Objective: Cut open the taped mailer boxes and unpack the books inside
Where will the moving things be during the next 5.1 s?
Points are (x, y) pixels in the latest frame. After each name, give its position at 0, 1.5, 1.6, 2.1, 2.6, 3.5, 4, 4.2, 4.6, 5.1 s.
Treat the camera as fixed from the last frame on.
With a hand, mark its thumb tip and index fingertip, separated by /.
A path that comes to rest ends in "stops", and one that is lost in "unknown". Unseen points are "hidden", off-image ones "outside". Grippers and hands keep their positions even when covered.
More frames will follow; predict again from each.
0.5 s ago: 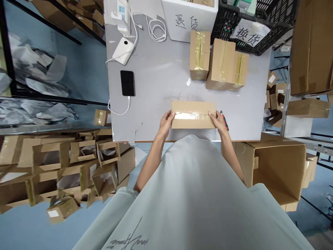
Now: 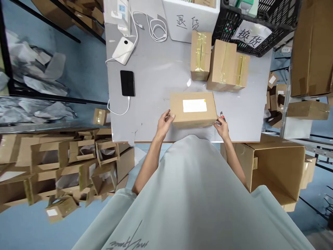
cardboard mailer box with white label: (194, 109) (187, 117) (187, 117) (187, 117) (187, 117) (191, 114) (194, 115) (196, 115) (196, 121) (193, 125)
red and black utility knife: (222, 117) (229, 118) (229, 118) (229, 118) (229, 118) (222, 116) (218, 118) (218, 123) (226, 126) (188, 130)
small box with yellow tape: (201, 56) (201, 56) (202, 54) (214, 60) (221, 60) stops
larger box with yellow tape: (222, 65) (222, 65) (223, 64) (233, 66) (242, 65) stops
small box with yellow tape: (241, 72) (241, 72) (240, 71) (249, 71) (259, 71) stops
left hand: (174, 115)/(172, 111) (188, 71)/(175, 66) (195, 63)/(186, 62) (206, 72)/(199, 68) (210, 79)/(206, 75) (175, 107)/(171, 108) (168, 114)/(174, 114) (171, 116)/(174, 113) (176, 132)/(173, 117) (182, 133)/(180, 117)
right hand: (212, 123)/(212, 116) (222, 89)/(240, 91) (221, 85)/(238, 86) (238, 85)/(244, 87) (233, 97)/(240, 96) (219, 112)/(218, 114) (220, 116)/(217, 116) (225, 121)/(220, 122) (232, 123)/(225, 124) (187, 131)/(196, 128)

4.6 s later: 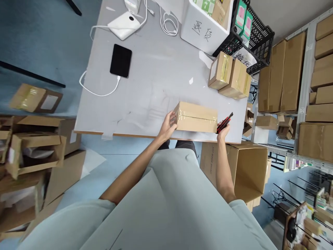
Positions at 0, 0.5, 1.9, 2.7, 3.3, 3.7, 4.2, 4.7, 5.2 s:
cardboard mailer box with white label: (196, 117) (195, 119) (196, 120) (191, 123) (200, 120) (203, 122) stops
red and black utility knife: (225, 123) (195, 121) (209, 122) (220, 129) (224, 125) (221, 125) (201, 126) (199, 125) (196, 126)
left hand: (176, 125)/(173, 110) (186, 125)/(183, 110) (184, 124)/(181, 110) (176, 122)/(171, 110) unknown
right hand: (229, 121)/(222, 122) (192, 123)/(197, 123) (204, 123)/(206, 124) (214, 127)/(216, 133) (219, 123)/(217, 127) (219, 123)/(217, 126) (199, 129)/(197, 123) (197, 129)/(195, 121) (196, 134)/(195, 129)

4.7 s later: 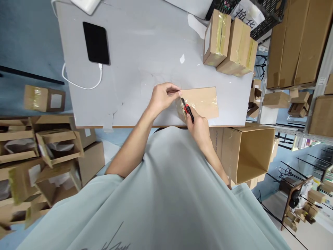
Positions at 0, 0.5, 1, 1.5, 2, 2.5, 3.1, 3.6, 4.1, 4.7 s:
cardboard mailer box with white label: (199, 104) (198, 104) (199, 106) (193, 106) (193, 103) (194, 102) (194, 104) (195, 106) (168, 103) (195, 104)
red and black utility knife: (188, 110) (185, 113) (200, 123) (215, 116) (213, 117) (210, 116) (211, 120) (223, 126) (221, 116) (219, 106)
left hand: (182, 93)/(180, 91) (180, 93)/(179, 91) (179, 94)/(179, 93) (180, 86)/(180, 83) (206, 109)/(207, 106) (208, 110)/(208, 107) (208, 111)/(209, 108) (191, 103)/(189, 90) (138, 91)/(133, 89) (173, 101)/(173, 99)
right hand: (189, 115)/(187, 106) (188, 121)/(188, 115) (200, 126)/(200, 119) (211, 116)/(208, 122) (213, 119)/(211, 112) (209, 120)/(211, 113) (211, 127)/(209, 124) (218, 126)/(216, 128) unknown

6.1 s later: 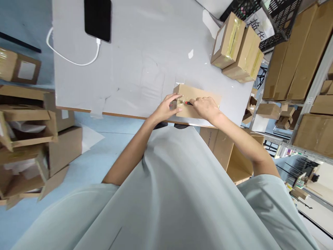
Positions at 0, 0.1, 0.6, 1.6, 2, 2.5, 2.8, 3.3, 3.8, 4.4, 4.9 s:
cardboard mailer box with white label: (197, 102) (196, 102) (199, 104) (181, 103) (197, 105) (202, 105) (203, 103) (202, 103) stops
red and black utility knife: (188, 103) (188, 103) (221, 109) (212, 112) (220, 110) (223, 111) (199, 115) (192, 113) (188, 115) (187, 128) (223, 110)
left hand: (182, 110)/(182, 96) (182, 109)/(182, 96) (183, 109)/(184, 97) (155, 102)/(154, 89) unknown
right hand: (196, 104)/(192, 104) (197, 105)/(193, 103) (223, 111)/(224, 110) (212, 112)/(206, 113) (220, 110)/(217, 104) (222, 111)/(223, 105) (198, 117)/(199, 108) (191, 116)/(192, 107) (191, 122)/(192, 115) (189, 135)/(189, 126) (221, 111)/(219, 115)

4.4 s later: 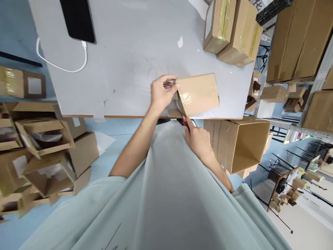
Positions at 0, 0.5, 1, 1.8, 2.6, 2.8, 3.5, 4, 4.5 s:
red and black utility knife: (185, 122) (223, 99) (218, 110) (219, 105) (220, 103) (217, 113) (223, 106) (215, 106) (214, 109)
left hand: (180, 85)/(178, 79) (181, 85)/(178, 79) (192, 78)/(190, 75) (217, 101)/(216, 95) (218, 102)/(216, 97) (217, 101)/(216, 97) (177, 102)/(158, 87) (166, 103)/(157, 102) (165, 103)/(158, 103)
right hand: (187, 128)/(187, 119) (219, 100)/(218, 104) (215, 107)/(213, 112) (219, 107)/(216, 102) (220, 107)/(218, 103) (220, 116)/(217, 116) (221, 109)/(221, 108) (214, 109)/(216, 106) (213, 101)/(214, 93)

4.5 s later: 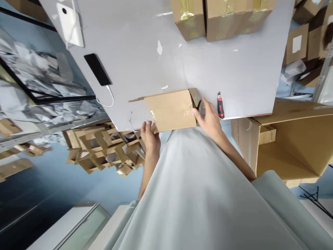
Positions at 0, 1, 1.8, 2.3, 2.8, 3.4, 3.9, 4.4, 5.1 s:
cardboard mailer box with white label: (172, 110) (196, 103) (151, 105) (155, 103) (161, 99) (162, 104) (164, 108) (145, 134) (145, 134)
magenta children's book: hidden (94, 116) (94, 116) (94, 116) (94, 116) (150, 99) (139, 118) (77, 125) (87, 144)
translucent plastic sleeve: hidden (117, 109) (117, 109) (117, 109) (117, 109) (159, 97) (151, 105) (43, 100) (29, 110)
left hand: (148, 122)/(149, 119) (165, 110)/(167, 109) (127, 113)/(129, 113) (134, 107)/(134, 110) (115, 103)/(108, 92) (155, 99)/(148, 95) (135, 114)/(135, 118) (78, 134)/(84, 121) (104, 118)/(104, 104)
right hand: (195, 109)/(200, 95) (233, 97)/(230, 93) (190, 95)/(195, 91) (182, 106)/(198, 93) (178, 104)/(186, 90) (174, 112)/(174, 103) (172, 114)/(168, 107) (155, 109)/(157, 96) (155, 127)/(168, 104)

